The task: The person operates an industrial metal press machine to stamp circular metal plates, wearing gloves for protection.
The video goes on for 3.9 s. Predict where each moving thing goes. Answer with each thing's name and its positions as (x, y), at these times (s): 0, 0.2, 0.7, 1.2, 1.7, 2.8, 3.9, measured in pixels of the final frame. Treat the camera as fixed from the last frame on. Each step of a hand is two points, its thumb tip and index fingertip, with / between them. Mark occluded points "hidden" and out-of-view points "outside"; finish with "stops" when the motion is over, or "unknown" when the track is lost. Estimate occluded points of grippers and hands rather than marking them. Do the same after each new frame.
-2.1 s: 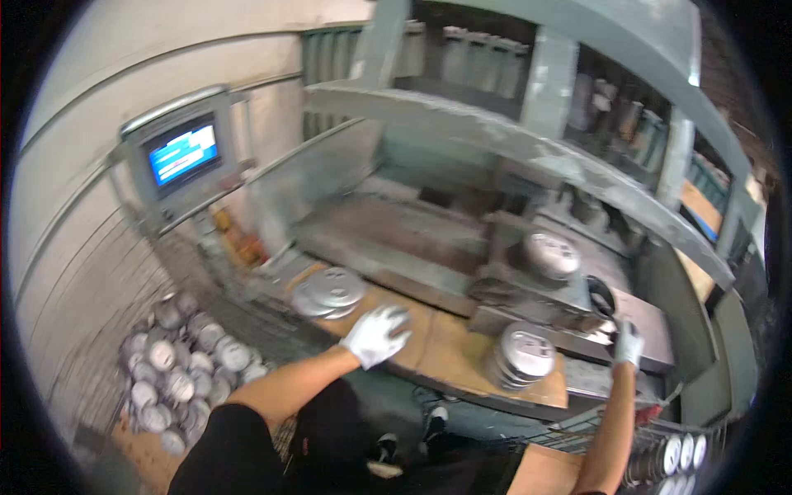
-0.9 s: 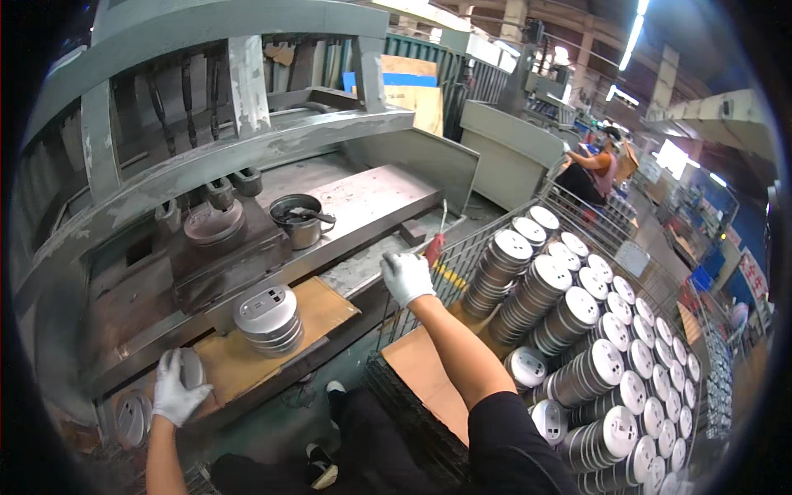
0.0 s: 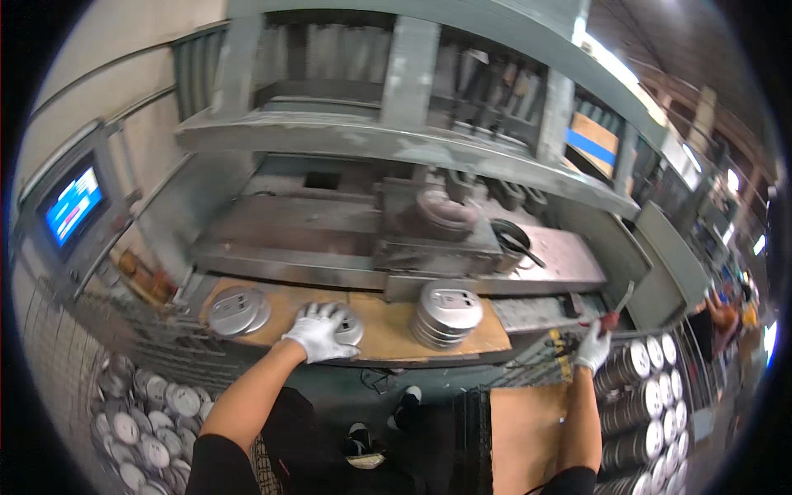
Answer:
round silver metal plate: (445, 207) (445, 207) (445, 207) (445, 207) (445, 207) (443, 295) (455, 300)
round silver metal plate: (340, 327) (336, 323) (336, 323) (335, 323) (337, 323) (338, 325) (446, 204)
red air blow gun: (609, 322) (569, 287) (485, 226) (596, 292) (594, 331) stops
left hand: (353, 350)/(337, 308) (358, 347)/(340, 308) (362, 343)/(329, 302) (359, 342)/(323, 303) (361, 341)/(326, 304) (364, 343)/(330, 305) (466, 225)/(426, 189)
right hand: (591, 318)/(598, 319) (558, 288)/(567, 271) (478, 236)/(492, 238) (575, 295)/(586, 282) (516, 266)/(530, 240) (433, 318)/(454, 276) (548, 308)/(550, 307)

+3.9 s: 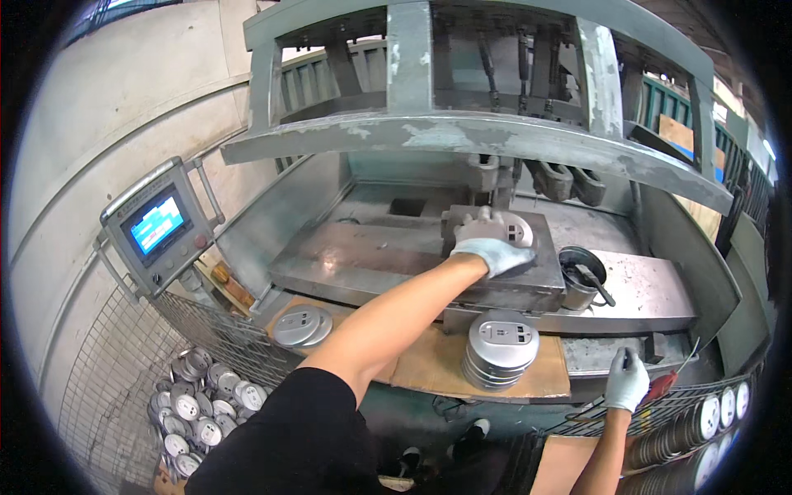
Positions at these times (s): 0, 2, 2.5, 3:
round silver metal plate: (297, 324) (341, 312) (386, 337) (386, 338)
left hand: (531, 254)/(492, 216) (370, 330)/(361, 280) (418, 366)/(403, 322) (425, 363)/(411, 325)

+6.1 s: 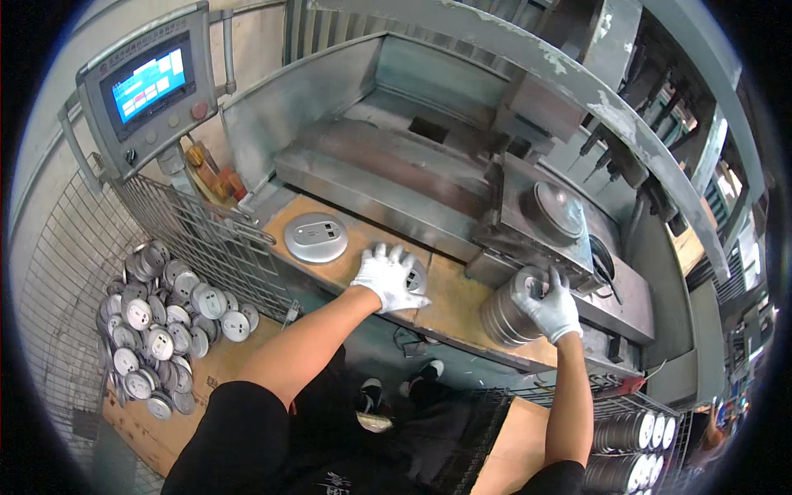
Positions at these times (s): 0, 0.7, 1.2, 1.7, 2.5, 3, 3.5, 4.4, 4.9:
round silver metal plate: (402, 276) (504, 230) (568, 203) (561, 202) (561, 206) (560, 207) (569, 208) stops
dark-handled oil brush: (609, 280) (609, 280) (609, 280) (609, 280) (609, 280) (609, 280) (621, 258) (626, 266) (596, 265)
left hand: (423, 299)/(408, 253) (499, 272)/(501, 199) (579, 222)/(551, 180) (578, 216)/(551, 182) (574, 229)/(550, 188) (563, 219)/(544, 177) (403, 275)/(396, 262) (403, 269)/(395, 253) (332, 252)/(301, 211)
right hand: (517, 294)/(553, 269) (600, 344)/(599, 345) (599, 342)/(601, 341) (598, 345)/(602, 341) (600, 344)/(603, 340) (601, 322)/(627, 311) (620, 274)/(625, 269) (635, 271)/(629, 271) (605, 264)/(595, 266)

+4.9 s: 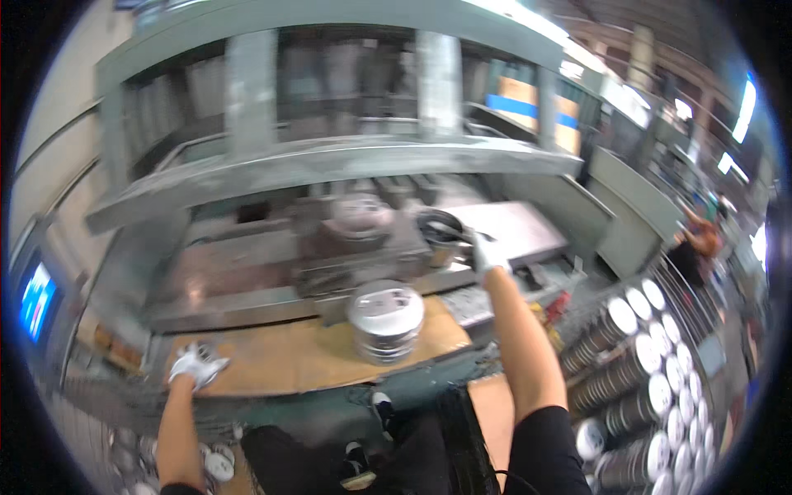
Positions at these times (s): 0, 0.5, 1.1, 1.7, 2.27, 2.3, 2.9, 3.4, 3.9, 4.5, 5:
round silver metal plate: (200, 358) (242, 342) (282, 353) (297, 350) (311, 346) (297, 351) (289, 346) (290, 344) (288, 346) (308, 343) (294, 352)
red air blow gun: (557, 306) (553, 304) (550, 303) (432, 253) (436, 233) (414, 233) (557, 268) (553, 302) (546, 310) (575, 311) (560, 312)
dark-handled oil brush: (460, 233) (476, 239) stops
left hand: (228, 365)/(192, 343) (253, 362)/(230, 321) (306, 366)/(280, 329) (332, 359)/(299, 324) (334, 362)/(305, 326) (329, 364)/(302, 328) (298, 359)/(279, 319) (296, 355)/(279, 318) (295, 355)/(278, 318) (339, 357)/(310, 320) (335, 365)/(302, 332)
right hand: (471, 225)/(466, 231) (544, 294)/(569, 275) (540, 305)/(540, 310) (435, 261)/(443, 244) (415, 247)/(417, 239) (408, 250)/(410, 244) (535, 270)/(539, 270) (533, 303)/(545, 296) (526, 308)/(540, 299) (560, 316)/(577, 306) (389, 243)/(415, 207)

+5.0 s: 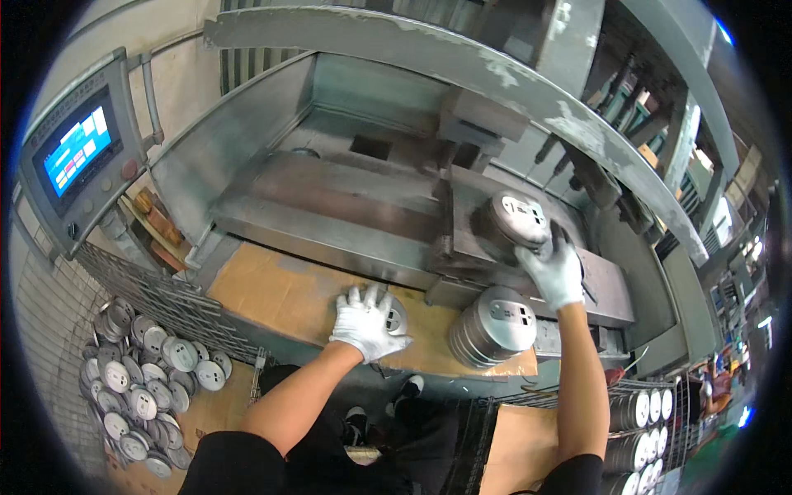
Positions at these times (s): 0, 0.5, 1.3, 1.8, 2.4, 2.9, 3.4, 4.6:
round silver metal plate: (521, 217) (528, 210) (526, 317) (508, 308) (503, 305) (504, 307) (519, 316) (519, 316)
round silver metal plate: (382, 317) (393, 315) (387, 314) (386, 323) (386, 323) (386, 323) (386, 323) (367, 302)
left hand: (406, 340)/(384, 293) (416, 341)/(397, 294) (385, 326)/(371, 276) (475, 265)/(464, 257) (469, 261)/(471, 266) (465, 263)/(465, 265) (477, 278)/(465, 273) (365, 325)/(363, 273)
right hand: (521, 251)/(552, 228) (513, 229)/(530, 186) (472, 318)/(510, 285) (514, 284)/(505, 285) (500, 278)/(500, 276) (506, 280)/(504, 279) (556, 310)/(538, 306) (574, 363)/(576, 352)

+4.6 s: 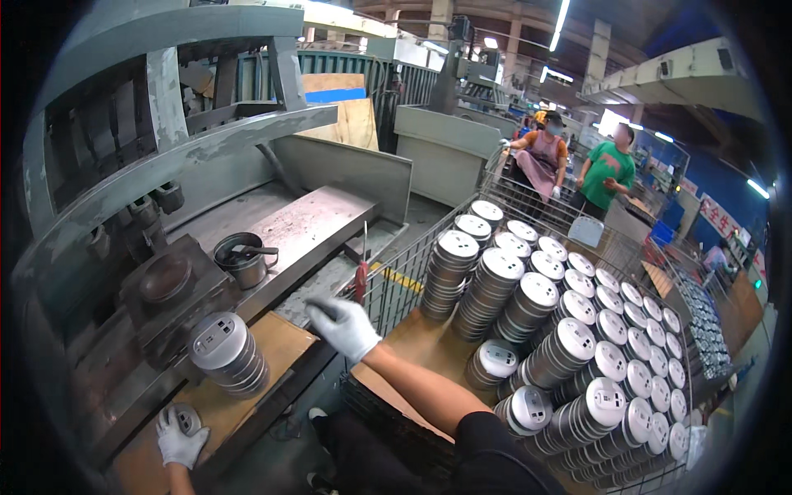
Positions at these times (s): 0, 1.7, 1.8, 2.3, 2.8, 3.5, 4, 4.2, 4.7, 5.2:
round silver metal plate: (183, 423) (156, 393) (148, 341) (169, 262) (175, 266) (166, 273) stops
red air blow gun: (361, 276) (361, 276) (361, 276) (361, 276) (361, 276) (361, 276) (361, 276) (361, 276) (361, 276) (377, 266)
dark-handled oil brush: (256, 250) (256, 250) (256, 250) (256, 250) (256, 250) (263, 248) (173, 241) (208, 238) (266, 249) (260, 251)
left hand: (206, 436)/(168, 407) (195, 406)/(149, 377) (189, 355)/(142, 321) (198, 262)/(159, 257) (205, 273)/(169, 260) (211, 417)/(198, 413) (212, 414)/(200, 414) (213, 416)/(201, 415) (206, 425)/(193, 423) (199, 424)/(187, 419)
right hand: (310, 310)/(308, 299) (344, 281)/(345, 280) (343, 281)/(343, 280) (342, 285)/(340, 282) (347, 285)/(345, 280) (286, 255)/(282, 239) (200, 244)/(201, 236) (238, 242)/(239, 233) (273, 249)/(289, 242) (368, 280)/(394, 255)

